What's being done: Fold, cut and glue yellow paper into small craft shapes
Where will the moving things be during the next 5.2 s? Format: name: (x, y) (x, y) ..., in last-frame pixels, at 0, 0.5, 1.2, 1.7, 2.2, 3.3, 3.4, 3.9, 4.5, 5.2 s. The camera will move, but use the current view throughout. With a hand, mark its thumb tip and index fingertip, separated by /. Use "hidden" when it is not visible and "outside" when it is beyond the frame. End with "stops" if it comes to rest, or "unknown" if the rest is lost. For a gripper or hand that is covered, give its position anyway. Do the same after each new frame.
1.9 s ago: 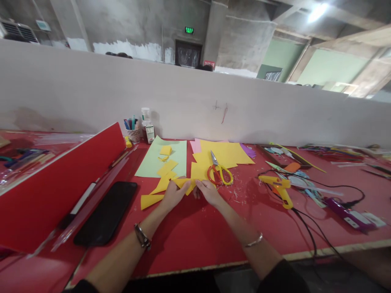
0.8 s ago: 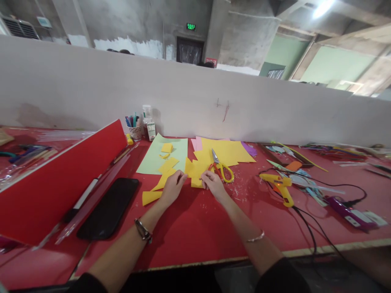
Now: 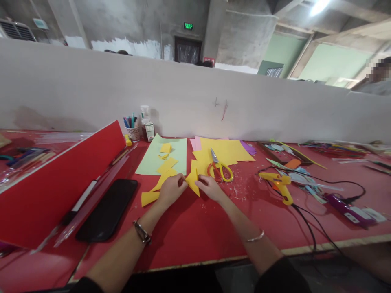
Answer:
left hand: (184, 182)/(184, 185) (185, 183)/(185, 186) (185, 179)/(185, 180) (186, 178)/(185, 180) (189, 177)/(188, 175) (192, 183)/(191, 179) (193, 183)/(190, 186) (195, 184)/(188, 191) (191, 181)/(187, 187) (190, 177)/(186, 188)
right hand: (194, 181)/(198, 187) (191, 180)/(200, 188) (197, 177)/(194, 178) (201, 173)/(195, 175) (202, 176)/(192, 176) (195, 179)/(197, 177) (195, 179)/(196, 174) (194, 178)/(202, 184) (193, 178)/(196, 185) (195, 179)/(191, 177)

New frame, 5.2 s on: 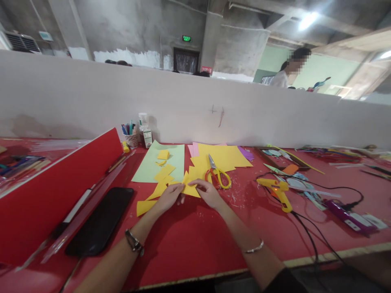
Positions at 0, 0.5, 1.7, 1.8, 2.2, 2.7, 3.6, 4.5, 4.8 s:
left hand: (187, 184)/(183, 196) (190, 194)/(189, 206) (194, 192)/(193, 202) (195, 194)/(194, 205) (193, 191)/(192, 204) (189, 187)/(183, 197) (188, 185)/(184, 189) (188, 182)/(185, 190) (185, 180)/(182, 192)
right hand: (192, 186)/(188, 184) (192, 186)/(198, 192) (192, 184)/(193, 183) (192, 185)/(196, 189) (192, 185)/(196, 190) (190, 185)/(192, 195) (190, 184)/(193, 197) stops

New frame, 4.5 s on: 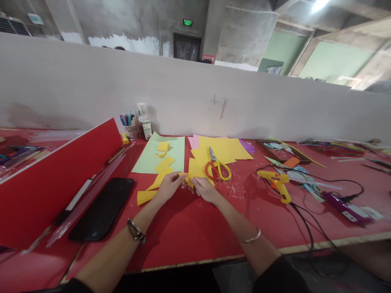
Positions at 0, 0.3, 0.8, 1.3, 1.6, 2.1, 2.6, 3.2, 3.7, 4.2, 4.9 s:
left hand: (188, 174)/(185, 181) (185, 171)/(182, 183) (186, 178)/(185, 184) (190, 181)/(183, 187) (191, 188)/(185, 193) (189, 180)/(184, 191) (190, 180)/(185, 188) (190, 181)/(184, 190) (192, 180)/(187, 191) (190, 178)/(184, 191) (188, 175)/(182, 190)

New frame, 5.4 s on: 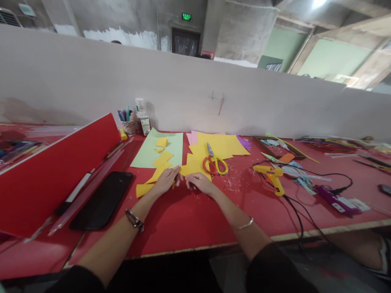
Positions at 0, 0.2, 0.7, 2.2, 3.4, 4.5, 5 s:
small yellow paper sheet: (195, 164) (195, 164) (195, 164) (194, 159) (209, 193) (199, 205) (199, 205)
left hand: (183, 166)/(182, 181) (183, 166)/(181, 180) (176, 164)/(176, 176) (178, 168)/(176, 173) (199, 212)/(213, 198) (163, 164)/(158, 154) (162, 162)/(159, 152)
right hand: (184, 175)/(188, 188) (185, 175)/(189, 187) (187, 172)/(189, 184) (197, 167)/(196, 171) (217, 212)/(210, 210) (212, 220)/(207, 220) (213, 219)/(208, 220)

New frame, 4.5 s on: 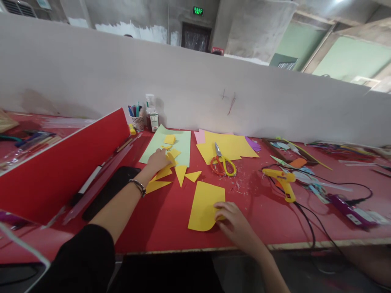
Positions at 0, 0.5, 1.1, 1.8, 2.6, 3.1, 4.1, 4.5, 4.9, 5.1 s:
long folded yellow paper triangle: (163, 173) (163, 173) (163, 173) (163, 173) (156, 177) (155, 179) (148, 178) stops
long folded yellow paper triangle: (181, 173) (181, 173) (181, 173) (181, 173) (181, 173) (181, 173) (170, 163) (149, 159) (151, 174) (154, 175)
folded yellow paper piece: (170, 163) (170, 163) (173, 160) (171, 162) (167, 161) (158, 174) stops
left hand: (171, 162)/(165, 151) (169, 159)/(167, 150) (168, 159)/(170, 155) (172, 166)/(172, 160) (162, 166)/(167, 157) (158, 179)/(157, 169) (169, 170)/(171, 153) (151, 166)/(148, 150) (153, 176)/(152, 164) (154, 178)/(154, 165)
right hand: (219, 222)/(214, 222) (220, 221)/(215, 222) (219, 221)/(214, 219) (219, 219)/(213, 213) (219, 220)/(215, 221) (220, 220)/(215, 217) (219, 219)/(215, 220) stops

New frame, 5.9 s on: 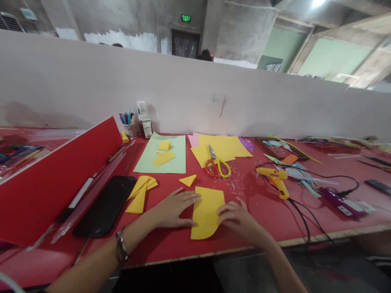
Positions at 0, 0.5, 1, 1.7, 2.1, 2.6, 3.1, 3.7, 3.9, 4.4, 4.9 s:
left hand: (195, 227)/(203, 200) (194, 223)/(200, 197) (196, 219)/(198, 193) (196, 223)/(198, 193) (196, 227)/(199, 193) (196, 232)/(199, 193) (195, 234)/(197, 193) (194, 234)/(196, 200) (193, 234)/(197, 208) (191, 237)/(200, 213) (189, 239)/(199, 212)
right hand: (219, 223)/(216, 227) (199, 207)/(202, 210) (198, 201)/(201, 204) (199, 200)/(202, 203) (199, 199)/(202, 202) (199, 199)/(202, 203) (199, 198)/(202, 202) (198, 198)/(202, 202) (198, 198)/(202, 202) (200, 197)/(202, 200) (203, 241)/(191, 237)

